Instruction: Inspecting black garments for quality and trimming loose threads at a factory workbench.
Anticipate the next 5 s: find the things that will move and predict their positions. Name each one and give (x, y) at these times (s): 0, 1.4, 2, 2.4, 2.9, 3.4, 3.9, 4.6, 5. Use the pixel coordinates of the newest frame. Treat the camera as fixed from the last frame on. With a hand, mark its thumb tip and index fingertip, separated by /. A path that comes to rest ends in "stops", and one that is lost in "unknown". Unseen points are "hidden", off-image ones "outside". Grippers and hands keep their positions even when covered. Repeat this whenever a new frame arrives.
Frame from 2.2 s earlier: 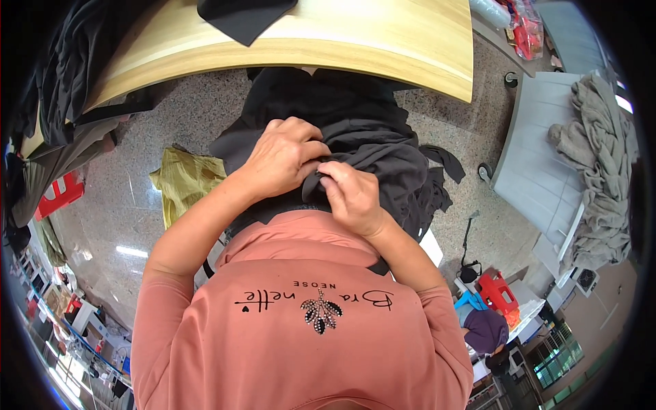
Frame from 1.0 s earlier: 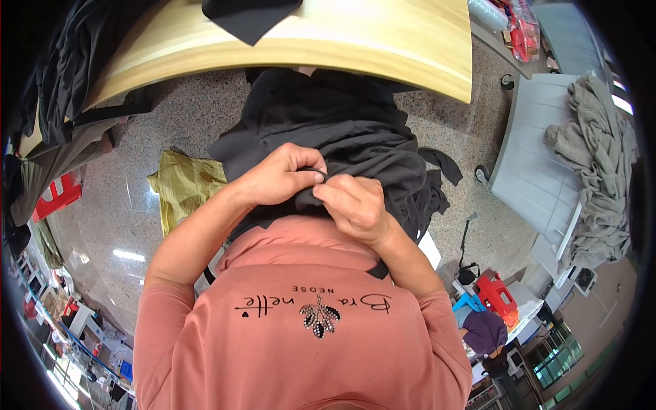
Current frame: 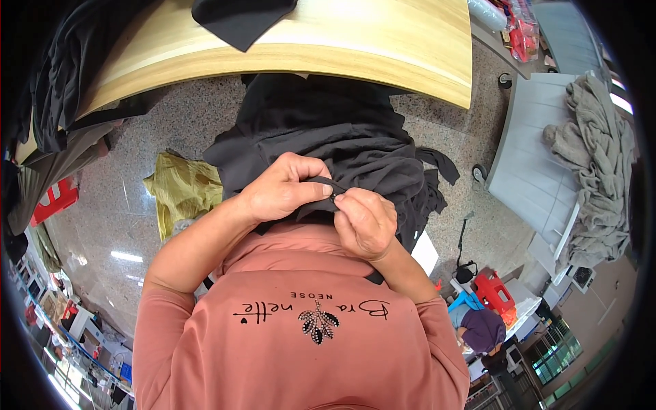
black garment: (333, 159) (321, 156) (322, 151) (326, 155) (319, 157) (313, 170) (295, 170) (297, 172) (307, 159)
left hand: (325, 193)/(327, 195) (316, 197)/(320, 193) (309, 182)/(313, 177) (310, 189)/(313, 186) (315, 201)/(322, 186) (291, 148)/(286, 152) (281, 147)/(282, 144) (296, 149)/(294, 152) (298, 161)/(297, 161)
right hand: (339, 205)/(337, 197) (332, 199)/(327, 191) (329, 181)/(332, 179) (330, 193)/(334, 191) (336, 197)/(340, 186) (350, 146)/(350, 135) (313, 166)/(310, 160) (316, 173)/(308, 169) (303, 186)/(299, 181)

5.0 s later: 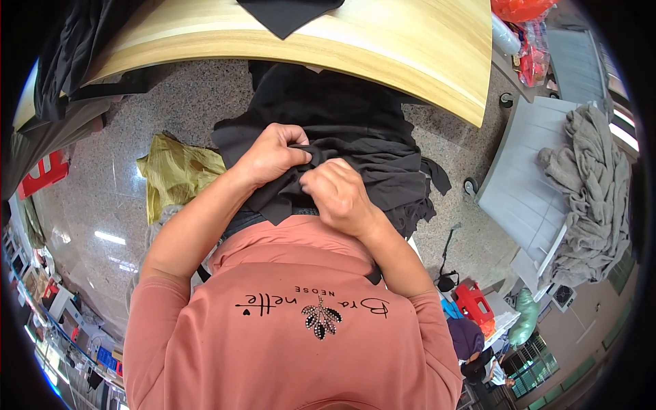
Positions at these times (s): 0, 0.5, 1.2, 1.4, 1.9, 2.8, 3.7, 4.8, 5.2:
black garment: (318, 156) (320, 151) (311, 167) (308, 169) (320, 150) (307, 171) (319, 145) (293, 141) (340, 154)
left hand: (307, 157)/(306, 157) (309, 157)/(312, 159) (310, 152)/(313, 153) (311, 157)/(313, 156) (307, 163)/(309, 161) (307, 164)/(310, 161) (301, 162)/(303, 159) (266, 153)/(266, 154) (291, 141)/(293, 138)
right hand: (312, 183)/(309, 178) (315, 170)/(315, 168) (325, 177)/(319, 169) (321, 177)/(319, 169) (317, 176)/(314, 166) (319, 166)/(315, 162) (316, 161)/(322, 163) (284, 173)/(275, 164) (285, 182)/(279, 174)

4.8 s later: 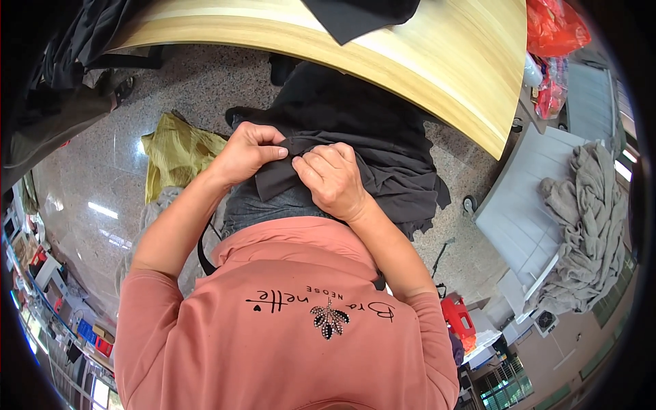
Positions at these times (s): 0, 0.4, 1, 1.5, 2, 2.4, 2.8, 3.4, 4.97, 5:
black garment: (318, 143) (364, 163) (354, 122) (367, 125) (367, 135) (362, 135) (359, 159) (369, 167) (370, 153) (370, 153)
left hand: (287, 151)/(287, 152) (313, 142)/(315, 139) (328, 127)/(324, 121) (325, 125)/(322, 121) (319, 125)/(320, 118) (311, 116)/(315, 112) (311, 123)/(314, 118) (310, 155)/(312, 153) (313, 147)/(315, 143) (313, 146)/(314, 142)
right hand: (305, 175)/(297, 164) (302, 182)/(297, 174) (317, 167)/(306, 159) (309, 162)/(306, 155) (306, 163)/(306, 155) (302, 161)/(302, 154) (295, 163)/(293, 155) (312, 169)/(306, 159) (314, 152)/(316, 148) (315, 152)/(317, 148)

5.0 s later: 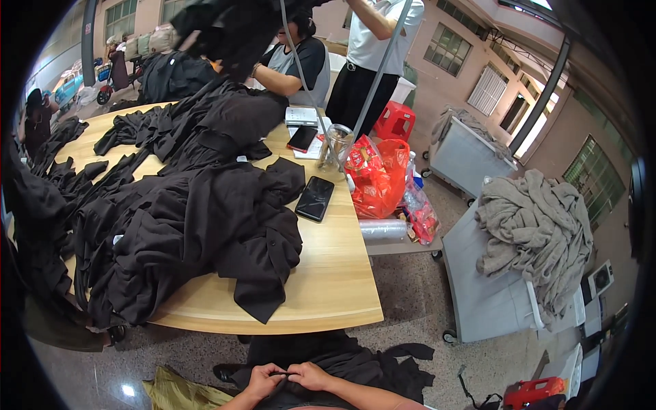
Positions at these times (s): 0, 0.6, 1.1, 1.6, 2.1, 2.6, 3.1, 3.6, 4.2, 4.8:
black garment: (328, 365) (329, 371) (350, 367) (429, 405) (379, 370) hidden hidden hidden hidden hidden
bundle of black garments: (195, 231) (195, 231) (195, 231) (195, 231) (195, 231) (193, 249) (220, 263) (228, 274) (251, 269) (346, 376)
left hand: (285, 375)/(284, 373) (286, 381)/(278, 371) (363, 398)/(365, 384) (413, 394)/(416, 383) (209, 267)/(206, 235) (199, 278)/(191, 269) (256, 287)/(233, 274) (149, 305)/(143, 306) (197, 240)/(188, 239) outside/(368, 401)
right hand: (287, 378)/(288, 376) (285, 368)/(287, 367) (282, 389)/(271, 377) outside (380, 397)/(383, 388) (360, 381)/(357, 373) (315, 386)/(304, 373) (320, 392)/(313, 379) (319, 313)/(329, 290) (425, 359)/(393, 325)

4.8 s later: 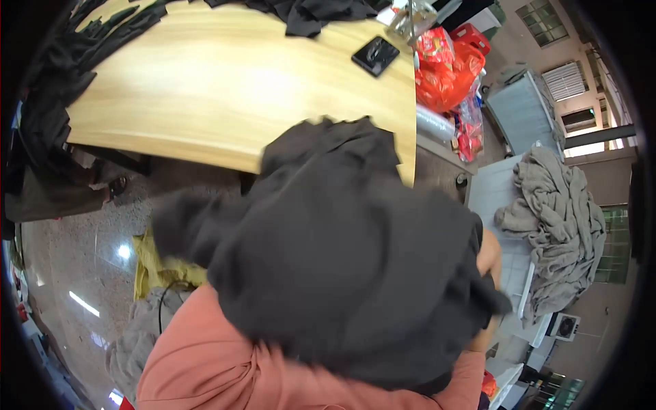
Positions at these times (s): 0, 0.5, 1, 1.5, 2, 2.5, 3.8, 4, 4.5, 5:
bundle of black garments: (343, 261) (283, 267) (309, 276) (301, 261) (297, 259) (289, 260) (328, 249) stops
left hand: (345, 314)/(355, 299) (205, 270)/(204, 263) (281, 249)/(279, 226) (236, 252)/(231, 243) (270, 252)/(265, 229) (296, 347)/(281, 329) (289, 254)/(297, 243) (296, 265)/(297, 255) (285, 294)/(286, 288) (290, 265)/(299, 255)
right hand: (444, 274)/(423, 218) (328, 242)/(322, 232) (390, 324)/(382, 307) (359, 223)/(358, 213) (297, 234)/(292, 229) (318, 244)/(300, 228) (307, 262)/(309, 253) (311, 259)/(316, 249) (294, 290)/(290, 277) (301, 280)/(296, 275)

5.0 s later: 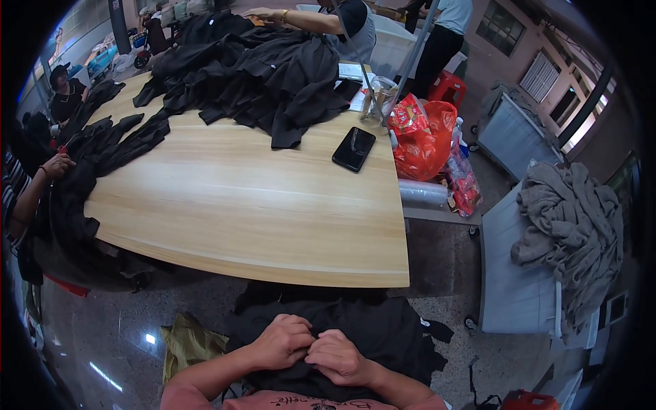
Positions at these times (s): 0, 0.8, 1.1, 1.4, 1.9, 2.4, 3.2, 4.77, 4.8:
bundle of black garments: (333, 336) (332, 335) (334, 336) (336, 333) (337, 333) (336, 334) (319, 344) (303, 346) (303, 346)
left hand: (306, 352)/(312, 344) (297, 352)/(299, 344) (295, 351)/(297, 343) (296, 351)/(298, 344) (298, 347)/(303, 342) (301, 348)/(303, 341) (302, 342)/(304, 336) (294, 326)/(295, 324) (294, 326)/(295, 324)
right hand: (315, 364)/(308, 360) (313, 359)/(308, 358) (312, 358)/(309, 357) (308, 359)/(303, 357) (307, 353)/(305, 349) (309, 349)/(307, 344) (317, 344)/(318, 341) (305, 343)/(299, 330) (306, 341)/(302, 330)

